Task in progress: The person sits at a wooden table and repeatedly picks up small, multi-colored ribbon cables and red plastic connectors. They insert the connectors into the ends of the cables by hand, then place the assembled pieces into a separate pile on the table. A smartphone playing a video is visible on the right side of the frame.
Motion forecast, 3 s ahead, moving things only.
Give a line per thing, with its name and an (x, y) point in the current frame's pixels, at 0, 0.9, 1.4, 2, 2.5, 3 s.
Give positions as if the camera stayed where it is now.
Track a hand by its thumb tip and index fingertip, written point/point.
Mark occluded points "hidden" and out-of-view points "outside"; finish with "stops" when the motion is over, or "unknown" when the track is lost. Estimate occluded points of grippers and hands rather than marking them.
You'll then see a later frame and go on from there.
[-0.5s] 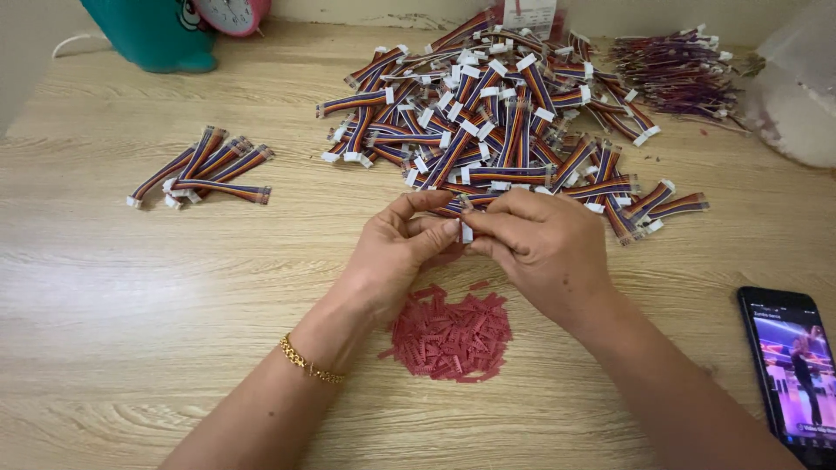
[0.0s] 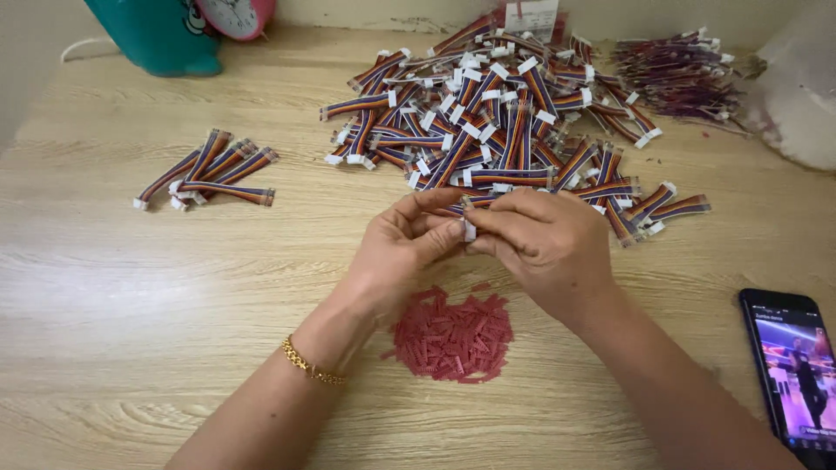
multi-colored ribbon cable with white plug: (460, 225) (301, 214) (228, 209) stops
multi-colored ribbon cable with white plug: hidden (439, 209) (451, 202) (399, 169) (420, 165) (460, 179)
multi-colored ribbon cable with white plug: hidden (491, 222) (511, 217) (495, 263) (486, 266) (503, 234)
left hand: (463, 223)/(456, 194) (242, 175)/(237, 141) (445, 214)/(415, 202) (423, 206)/(424, 187) (427, 209)/(438, 202) (433, 207)/(433, 198)
right hand: (470, 232)/(467, 210) (471, 233)/(484, 204) (486, 233)/(503, 208) (480, 290)/(483, 283) (487, 275)/(482, 268) (477, 241)/(466, 236)

